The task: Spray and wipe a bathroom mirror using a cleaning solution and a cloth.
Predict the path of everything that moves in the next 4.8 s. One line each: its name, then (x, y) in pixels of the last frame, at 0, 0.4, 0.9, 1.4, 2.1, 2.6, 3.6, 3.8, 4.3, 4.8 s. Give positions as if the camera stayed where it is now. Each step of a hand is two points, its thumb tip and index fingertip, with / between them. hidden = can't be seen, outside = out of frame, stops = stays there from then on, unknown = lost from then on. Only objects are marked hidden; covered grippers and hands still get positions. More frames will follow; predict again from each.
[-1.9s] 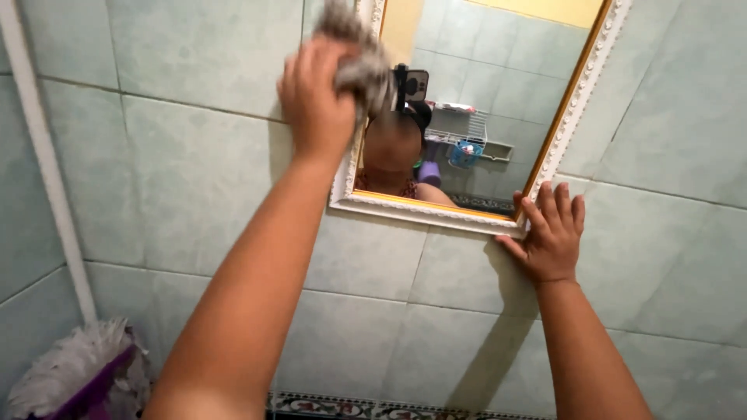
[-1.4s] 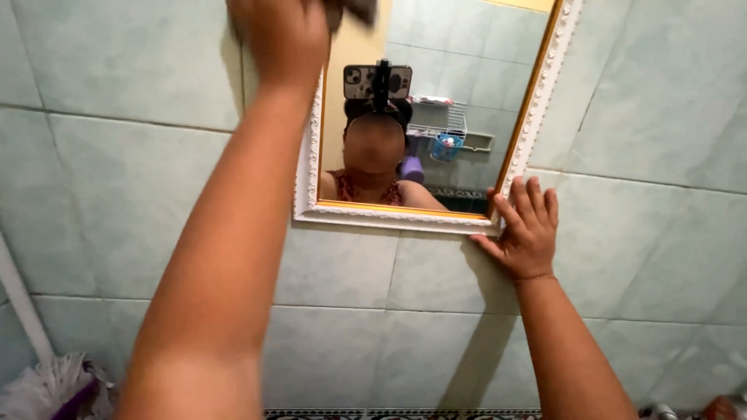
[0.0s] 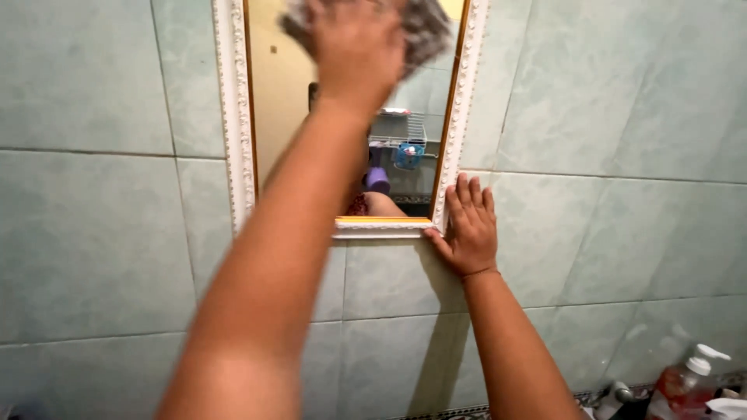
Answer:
checkered cleaning cloth: (373, 26) (393, 190) (420, 34) (295, 23) (301, 30) (430, 36) (417, 129) (414, 170) (402, 153) (370, 39)
left hand: (397, 35)/outside (402, 207)/(425, 179) (441, 40)/outside outside (337, 24)/outside (449, 45)/outside (436, 134)/(447, 96) (431, 183)/(434, 143) (271, 235)/(284, 213) (273, 244)/(286, 216)
right hand: (425, 225)/(452, 183) (426, 227)/(450, 189) (428, 227)/(456, 185) (428, 228)/(454, 187) (426, 229)/(451, 189) (428, 228)/(452, 188) (438, 224)/(453, 188) (443, 212)/(455, 178) (373, 171)/(397, 122) (317, 49)/outside

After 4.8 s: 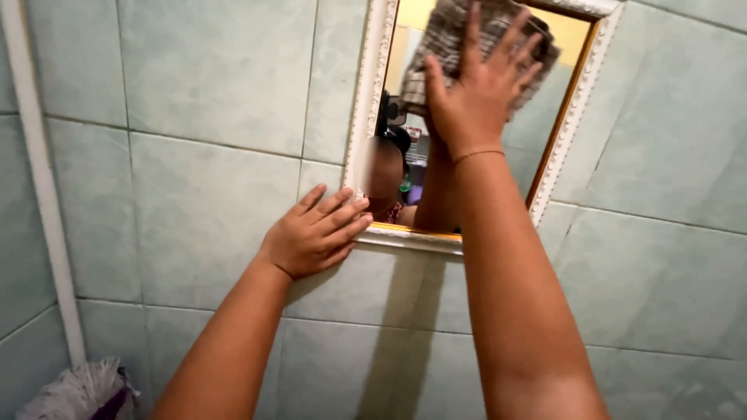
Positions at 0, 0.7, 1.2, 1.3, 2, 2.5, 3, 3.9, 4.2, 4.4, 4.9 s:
checkered cleaning cloth: (479, 56) (511, 100) (428, 203) (453, 191) (412, 168) (502, 61) (424, 184) (430, 183) (502, 119) (492, 57) (422, 183)
left hand: (350, 241)/(369, 216) (346, 241)/(365, 217) (346, 235)/(363, 219) (345, 235)/(363, 217) (342, 235)/(358, 221) (344, 234)/(361, 216) (344, 232)/(360, 215) stops
right hand: (424, 61)/(472, 9) (458, 118)/(494, 62) (386, 222)/(405, 172) (412, 206)/(433, 155) (371, 185)/(394, 131) (456, 71)/(502, 19) (384, 201)/(406, 149) (387, 194)/(410, 145) (456, 131)/(493, 81) (441, 56)/(484, 6) (393, 203)/(404, 156)

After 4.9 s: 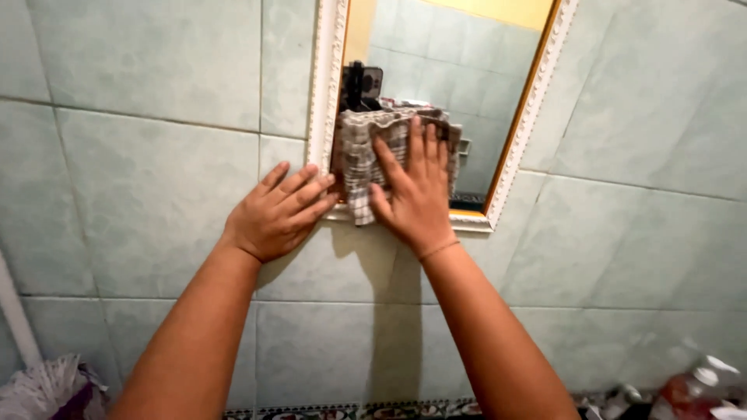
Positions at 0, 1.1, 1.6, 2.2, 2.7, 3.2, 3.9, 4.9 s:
checkered cleaning cloth: (399, 161) (410, 160) (379, 83) (454, 119) (398, 38) (460, 109) hidden (415, 25)
left hand: (317, 213)/(334, 195) (429, 174)/(435, 137) (412, 115)/(415, 65) (474, 149)/(490, 112) (433, 58)/(443, 7) (480, 133)/(495, 93) unknown
right hand: (371, 183)/(379, 134) (438, 199)/(457, 160) (438, 217)/(504, 166) (439, 215)/(503, 162) (438, 210)/(501, 161) stops

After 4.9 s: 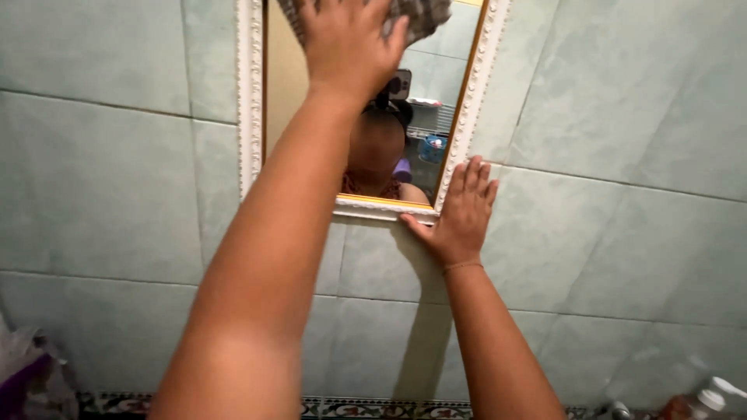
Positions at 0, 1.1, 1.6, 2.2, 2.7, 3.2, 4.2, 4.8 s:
checkered cleaning cloth: (368, 14) (402, 33) (365, 147) (433, 40) (341, 130) (415, 33) (432, 28) (348, 132)
left hand: (401, 30)/outside (428, 34)/(409, 27) (380, 193)/(405, 155) (455, 63)/(452, 26) (361, 176)/(383, 136) (442, 47)/(423, 24) (456, 38)/(438, 20) (374, 171)/(391, 131)
right hand: (402, 214)/(463, 164) (403, 218)/(467, 167) (403, 218)/(466, 169) (406, 217)/(471, 167) (404, 218)/(467, 169) (411, 218)/(475, 169) stops

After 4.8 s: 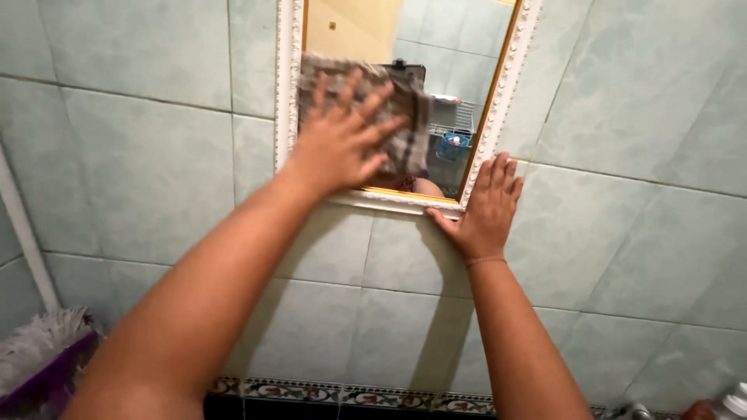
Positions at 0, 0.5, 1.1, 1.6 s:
checkered cleaning cloth: (364, 119) (449, 27) (361, 100) (451, 35)
left hand: (389, 157)/(406, 118) (477, 45)/(466, 22) (388, 149)/(409, 109) (477, 68)/(483, 18)

